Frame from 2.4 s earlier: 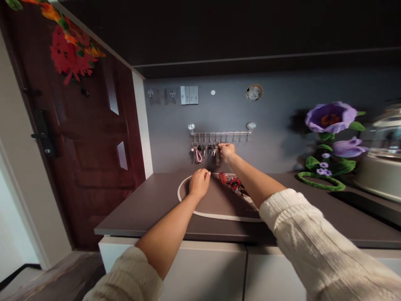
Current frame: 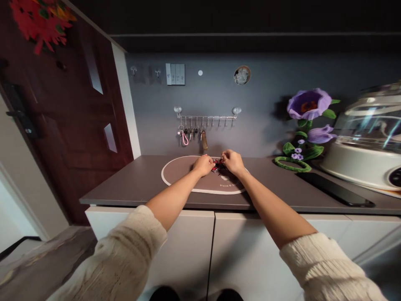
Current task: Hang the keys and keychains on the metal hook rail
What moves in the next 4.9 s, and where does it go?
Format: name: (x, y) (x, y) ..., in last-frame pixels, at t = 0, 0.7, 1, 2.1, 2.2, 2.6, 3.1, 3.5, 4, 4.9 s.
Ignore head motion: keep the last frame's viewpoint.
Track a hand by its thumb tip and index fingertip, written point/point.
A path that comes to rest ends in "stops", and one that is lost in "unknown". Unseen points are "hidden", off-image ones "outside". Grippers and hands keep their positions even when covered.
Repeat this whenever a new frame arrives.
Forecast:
keychain with red cord: (215, 167) (214, 164) (214, 162) (212, 155) (212, 155) (217, 156) (216, 150) (214, 144) (213, 136) (208, 130)
left hand: (214, 164)/(214, 168) (209, 157)/(212, 160) (209, 153)/(212, 155) (210, 149)/(210, 148) (209, 148)/(210, 148) (210, 151)/(211, 150) (216, 153)/(214, 151) (212, 148)/(211, 149) (202, 144)/(202, 147) (198, 150)/(199, 154)
right hand: (223, 155)/(221, 155) (221, 157)/(218, 157) (218, 158)/(216, 158) (214, 154)/(216, 157) (216, 153)/(216, 156) (219, 149)/(220, 151) (216, 141)/(218, 144) (213, 134)/(217, 137) (212, 126)/(215, 127) (211, 121)/(209, 120)

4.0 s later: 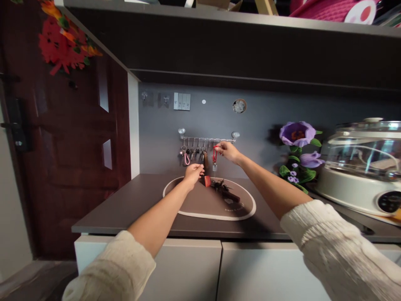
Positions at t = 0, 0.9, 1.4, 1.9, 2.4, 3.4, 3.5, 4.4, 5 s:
keychain with red cord: (215, 158) (209, 151) (209, 152) stops
left hand: (205, 165)/(204, 168) (199, 171)/(200, 175) stops
right hand: (213, 148)/(216, 149) (211, 142)/(210, 142) (211, 144)/(210, 143) (211, 146)/(210, 145) (212, 146)/(211, 147) (212, 154)/(210, 153) (210, 161)/(208, 160) (212, 179)/(212, 181) (214, 176)/(213, 178)

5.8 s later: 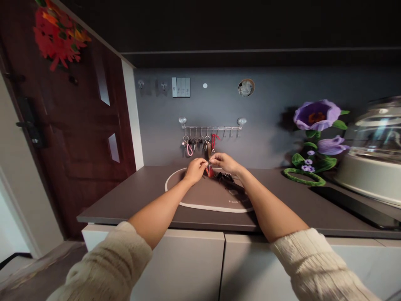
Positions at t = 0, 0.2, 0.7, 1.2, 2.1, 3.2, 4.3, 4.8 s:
small dark key on ring: (209, 166) (207, 164) (208, 163) (217, 153) (218, 142) stops
right hand: (209, 161)/(211, 163) (209, 160)/(211, 162) (209, 160)/(211, 162) (218, 149)/(219, 151) (220, 137)/(220, 138) (223, 144)/(222, 144) (222, 178)/(217, 175) (224, 170)/(221, 170)

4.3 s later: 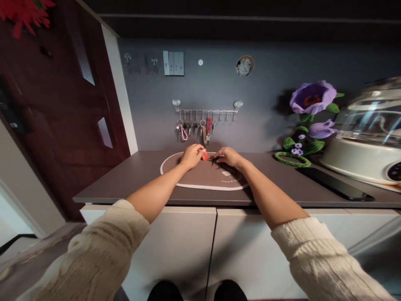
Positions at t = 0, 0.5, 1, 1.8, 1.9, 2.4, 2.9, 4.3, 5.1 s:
bunch of black-headed keys: (217, 160) (221, 158) (218, 146) (216, 141) (215, 141) (212, 144) (201, 152) (219, 140) (221, 130)
left hand: (204, 150)/(205, 151) (204, 150)/(205, 150) (207, 150)/(209, 151) (212, 152)/(210, 149) (210, 151)/(210, 149) (202, 143)/(205, 144) (200, 140)/(203, 141) (204, 147)/(206, 149) (205, 151)/(207, 154)
right hand: (217, 161)/(212, 158) (219, 153)/(216, 153) (218, 141)/(219, 142) (216, 137)/(218, 140) (216, 137)/(218, 140) (216, 140)/(219, 140) (208, 151)/(210, 147) (221, 132)/(222, 135) (223, 121)/(224, 123)

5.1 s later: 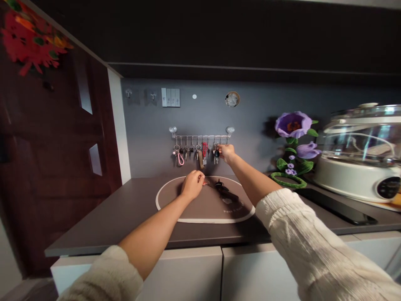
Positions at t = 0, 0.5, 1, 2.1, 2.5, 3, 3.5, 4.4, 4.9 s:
keys with brown leather strap: (227, 193) (227, 193) (227, 193) (223, 189) (222, 187) (218, 183) (215, 184) (214, 182) (223, 171)
left hand: (202, 176)/(204, 179) (202, 176)/(204, 179) (202, 177)/(204, 179) (207, 182)/(209, 183) (208, 181)/(209, 182) (213, 178)/(213, 176) (209, 175)/(210, 177) (210, 172)/(210, 174) (203, 172)/(203, 175)
right hand: (217, 145)/(218, 147) (217, 151)/(217, 151) (216, 160)/(217, 161) (218, 180)/(218, 183) (217, 172)/(220, 175) (219, 168)/(219, 171) (217, 170)/(218, 171) (215, 174)/(215, 175) (226, 160)/(224, 163)

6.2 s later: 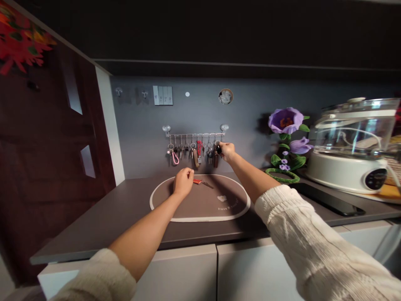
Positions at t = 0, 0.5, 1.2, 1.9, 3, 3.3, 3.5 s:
thin silver keys on ring: (207, 185) (207, 185) (207, 185) (205, 183) (205, 178) (207, 174) (210, 172)
left hand: (192, 171)/(194, 175) (192, 171)/(193, 175) (191, 170)/(192, 174) (194, 178)/(196, 178) (195, 177)/(198, 177) stops
right hand: (218, 142)/(218, 144) (218, 144)/(219, 146) (216, 150)/(215, 151) (203, 182)/(204, 183) (205, 171)/(207, 172) (208, 168)/(209, 168) (210, 165)/(212, 166)

